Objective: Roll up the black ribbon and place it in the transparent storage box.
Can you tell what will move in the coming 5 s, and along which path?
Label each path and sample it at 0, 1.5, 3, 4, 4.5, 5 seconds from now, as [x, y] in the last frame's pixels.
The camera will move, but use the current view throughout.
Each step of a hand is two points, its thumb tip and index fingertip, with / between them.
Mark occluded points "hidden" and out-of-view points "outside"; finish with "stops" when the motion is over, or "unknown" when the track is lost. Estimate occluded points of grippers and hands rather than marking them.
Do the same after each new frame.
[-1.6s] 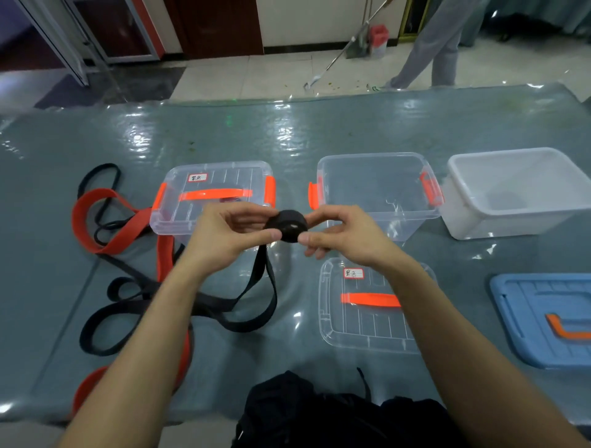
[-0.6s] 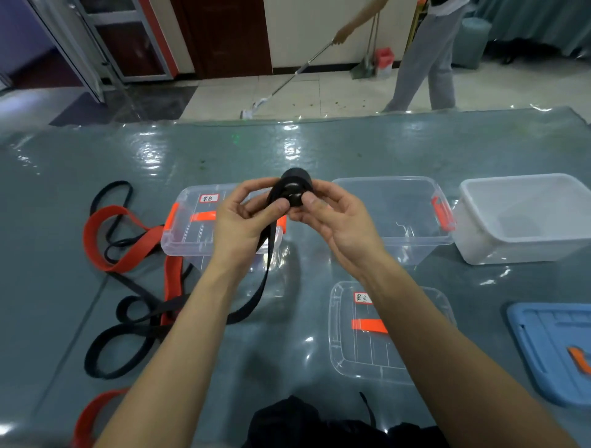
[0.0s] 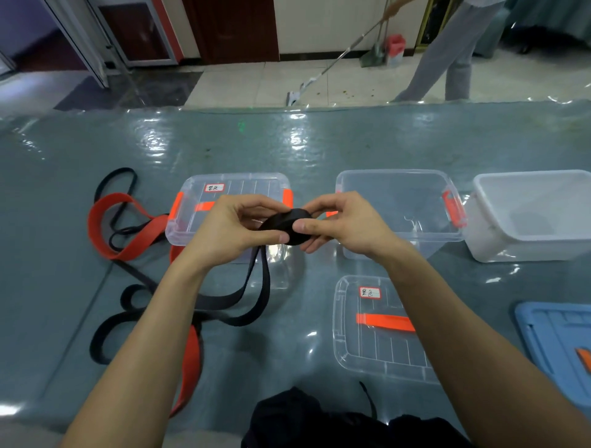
wide black ribbon: [290, 226] [286, 207] [290, 226] [291, 234] [286, 210] [297, 199]
left hand: [288, 238]/[288, 210] [278, 227]/[280, 204] [282, 255]/[278, 224] [289, 242]/[290, 220] [281, 225]/[278, 196] [279, 232]/[281, 203]
right hand: [295, 226]/[296, 218] [299, 202]/[298, 198] [311, 232]/[302, 213] [297, 248]/[303, 230] [291, 228]/[292, 206] [316, 198]/[312, 192]

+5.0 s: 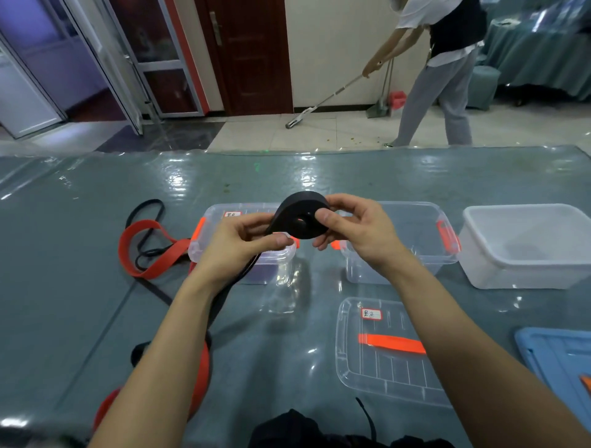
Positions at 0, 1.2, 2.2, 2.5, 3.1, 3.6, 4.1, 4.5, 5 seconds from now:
wide black ribbon: [302, 215] [311, 225] [318, 224] [313, 253] [326, 225] [350, 208] [368, 269] [379, 254] [364, 281]
left hand: [287, 240]/[289, 218] [299, 236]/[306, 216] [301, 239]/[300, 219] [305, 257]/[304, 239] [312, 233]/[314, 209] [334, 221]/[331, 197] [366, 268]/[360, 256] [366, 259]/[365, 239] [361, 293]/[357, 272]
right hand: [317, 215]/[314, 209] [318, 227]/[320, 218] [322, 232]/[321, 219] [317, 261]/[314, 230] [337, 232]/[335, 224] [364, 214]/[354, 205] [378, 275]/[376, 252] [394, 260]/[382, 247] [381, 295]/[372, 255]

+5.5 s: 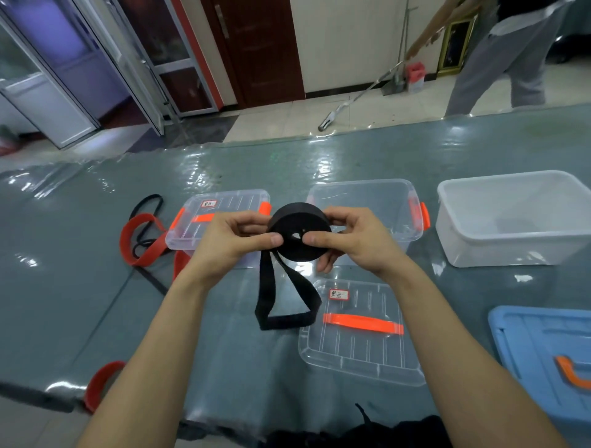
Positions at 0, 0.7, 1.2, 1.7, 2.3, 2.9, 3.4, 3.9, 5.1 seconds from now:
wide black ribbon: [298, 232] [293, 229] [275, 180] [275, 171] [285, 194] [288, 218] [311, 195] [333, 215] [307, 234]
left hand: [280, 239]/[282, 219] [287, 238]/[284, 216] [267, 179]/[267, 159] [267, 173]/[266, 148] [265, 200]/[264, 187] [258, 227]/[261, 209] [272, 289]/[281, 270] [231, 252]/[227, 248] [287, 224]/[286, 212]
right hand: [308, 238]/[307, 228] [298, 237]/[301, 221] [293, 199]/[294, 180] [282, 179]/[286, 161] [287, 209]/[291, 187] [282, 231]/[292, 219] [307, 207]/[308, 194] [326, 224]/[328, 216] [300, 245]/[307, 233]

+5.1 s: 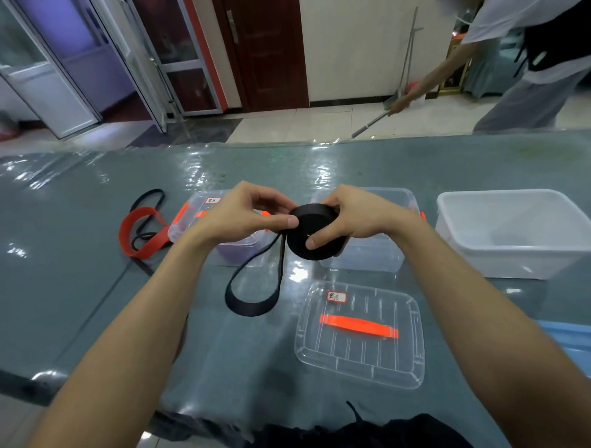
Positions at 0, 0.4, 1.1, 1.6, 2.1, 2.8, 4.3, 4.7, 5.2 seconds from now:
wide black ribbon: [314, 232] [308, 217] [298, 211] [308, 188] [310, 198] [301, 205] [317, 196] [346, 200] [359, 231]
left hand: [296, 221]/[295, 210] [281, 223]/[284, 206] [286, 212]/[286, 198] [280, 181]/[283, 172] [289, 201]/[289, 189] [281, 183]/[285, 173] [305, 185]/[300, 165] [335, 197]/[333, 176] [354, 229]/[351, 218]
right hand: [307, 242]/[314, 231] [305, 224]/[305, 211] [302, 215]/[302, 196] [315, 191]/[315, 177] [319, 201]/[316, 193] [308, 212]/[307, 195] [330, 190]/[327, 187] [349, 200]/[359, 186] [361, 247]/[374, 227]

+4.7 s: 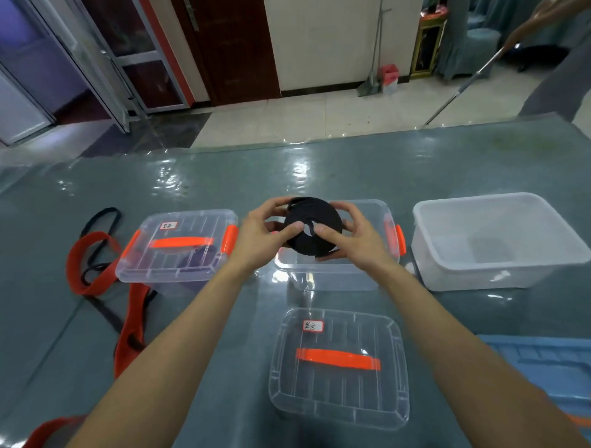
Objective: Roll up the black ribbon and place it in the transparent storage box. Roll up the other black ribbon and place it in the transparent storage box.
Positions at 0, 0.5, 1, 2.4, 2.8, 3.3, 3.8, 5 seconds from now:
wide black ribbon: [312, 226] [333, 246] [327, 260] [327, 252] stops
thin black ribbon: [90, 269] [90, 269] [90, 269] [90, 269] [90, 269] [90, 269] [90, 269] [65, 306]
left hand: [300, 224]/[296, 200] [327, 246]/[324, 232] [322, 262]/[317, 252] [320, 243]/[312, 254] [301, 275]/[295, 274] [280, 282]/[281, 270] [106, 367]/[110, 358] [128, 327]/[133, 328]
right hand: [314, 230]/[326, 208] [336, 267]/[348, 241] [334, 276]/[336, 249] [331, 260]/[341, 266] [326, 273]/[338, 275] [329, 279]/[338, 269] [200, 348]/[204, 346] [142, 352]/[146, 351]

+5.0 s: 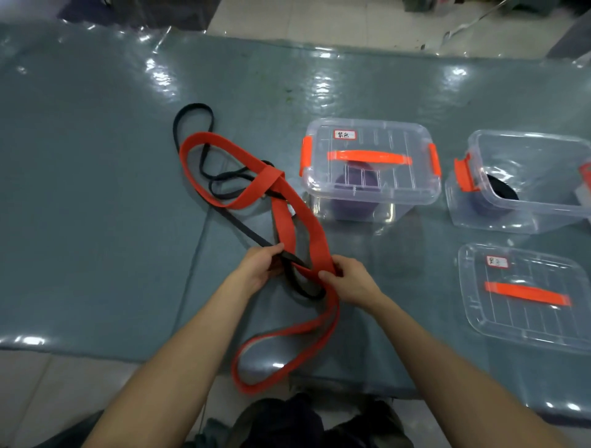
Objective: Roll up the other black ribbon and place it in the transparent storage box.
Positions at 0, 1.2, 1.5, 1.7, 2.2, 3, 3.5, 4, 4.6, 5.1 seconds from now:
thin black ribbon: [231, 218] [141, 225] [152, 191] [151, 107] [208, 166] [257, 230] [251, 221] [187, 214] [203, 245] [202, 258]
red ribbon: [309, 236] [229, 262] [244, 221] [267, 150] [351, 151] [327, 244] [317, 238] [267, 190] [260, 203] [263, 210]
left hand: [285, 247]/[287, 249] [150, 258]/[138, 226] [127, 188]/[108, 164] [109, 88]/[68, 56] [168, 145]/[152, 130] [230, 275]/[226, 270] [271, 265]/[244, 255] [158, 243]/[149, 244] [202, 244]/[173, 209] [205, 243]/[200, 240]
right hand: [322, 273]/[322, 273] [231, 297]/[238, 293] [242, 239]/[271, 241] [259, 174]/[311, 175] [355, 167]/[382, 175] [339, 283]/[340, 260] [281, 254]/[283, 231] [241, 152]/[241, 148] [268, 208]/[273, 193] [225, 238]/[224, 201]

